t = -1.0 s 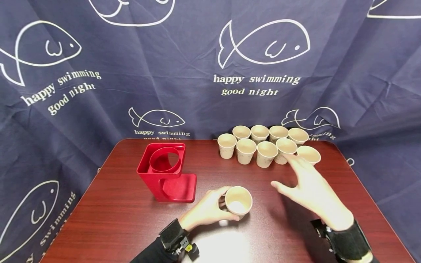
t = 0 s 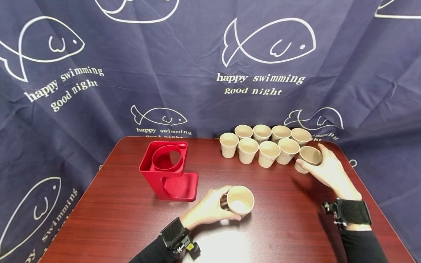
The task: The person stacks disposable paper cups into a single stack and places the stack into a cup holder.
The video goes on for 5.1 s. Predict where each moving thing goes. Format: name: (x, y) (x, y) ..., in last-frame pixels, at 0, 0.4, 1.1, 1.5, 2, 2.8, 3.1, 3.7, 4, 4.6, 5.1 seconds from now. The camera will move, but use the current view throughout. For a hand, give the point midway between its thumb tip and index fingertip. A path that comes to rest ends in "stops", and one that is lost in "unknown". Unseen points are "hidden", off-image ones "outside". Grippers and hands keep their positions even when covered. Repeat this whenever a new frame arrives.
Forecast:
beige paper cup: (239, 201) (240, 201) (240, 201) (240, 201) (241, 200) (240, 201) (239, 202) (238, 207) (237, 209) (235, 210) hidden
beige paper cup: (309, 159) (308, 159) (309, 161) (305, 168) (284, 175) (263, 181) (257, 183) (249, 186) (247, 188) (243, 196) (242, 199)
right hand: (309, 152) (311, 154) (310, 159) (306, 166) (286, 173) (263, 181) (257, 185) (249, 185) (246, 188) (241, 197) (239, 200)

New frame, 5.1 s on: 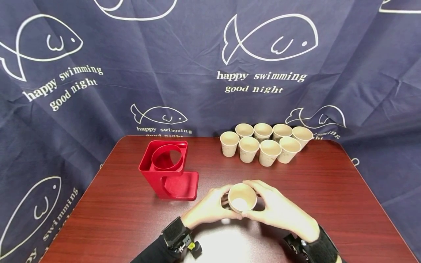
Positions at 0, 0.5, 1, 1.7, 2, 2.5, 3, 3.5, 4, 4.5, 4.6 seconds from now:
beige paper cup: (269, 153) (269, 153) (269, 153) (269, 153) (269, 153) (269, 153) (268, 152) (269, 154) (272, 158) (268, 164) (266, 165)
right hand: (239, 200) (240, 200) (255, 181) (268, 155) (267, 151) (267, 149) (266, 149) (265, 148) (267, 154) (262, 160) (261, 161)

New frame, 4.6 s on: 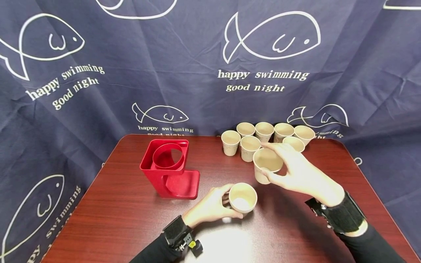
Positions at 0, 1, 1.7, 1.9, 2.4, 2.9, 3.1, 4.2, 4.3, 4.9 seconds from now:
beige paper cup: (267, 164) (246, 190) (243, 197) stops
right hand: (262, 160) (240, 188) (235, 199) (236, 197) (273, 158) (294, 143) stops

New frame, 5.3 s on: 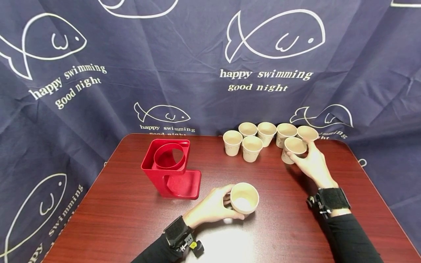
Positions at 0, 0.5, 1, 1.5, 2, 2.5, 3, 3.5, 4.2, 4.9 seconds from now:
beige paper cup: (293, 150) (288, 152) (279, 153) (263, 162) (249, 179) (246, 189) (244, 194) (245, 196) stops
right hand: (296, 146) (290, 149) (281, 150) (265, 160) (250, 177) (247, 188) (244, 195) (244, 196) (245, 197) (253, 181)

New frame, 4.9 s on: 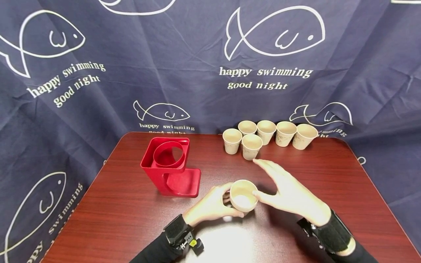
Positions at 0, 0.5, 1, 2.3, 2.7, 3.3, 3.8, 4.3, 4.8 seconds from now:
beige paper cup: (251, 147) (251, 147) (251, 147) (250, 146) (250, 147) (251, 148) (257, 154) (260, 163) (261, 166)
right hand: (252, 179) (257, 153) (259, 144) (251, 139) (249, 140) (250, 147) (256, 153) (262, 162) (261, 166)

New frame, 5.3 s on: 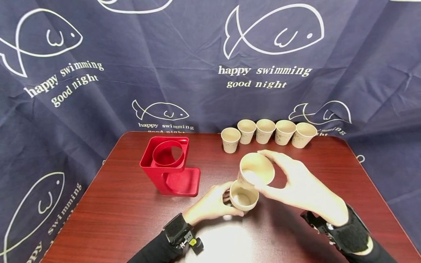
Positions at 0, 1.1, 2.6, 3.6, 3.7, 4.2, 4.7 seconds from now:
beige paper cup: (256, 172) (246, 192) stops
right hand: (257, 173) (244, 195) (246, 194) (263, 163) (263, 159) (248, 144) (232, 134)

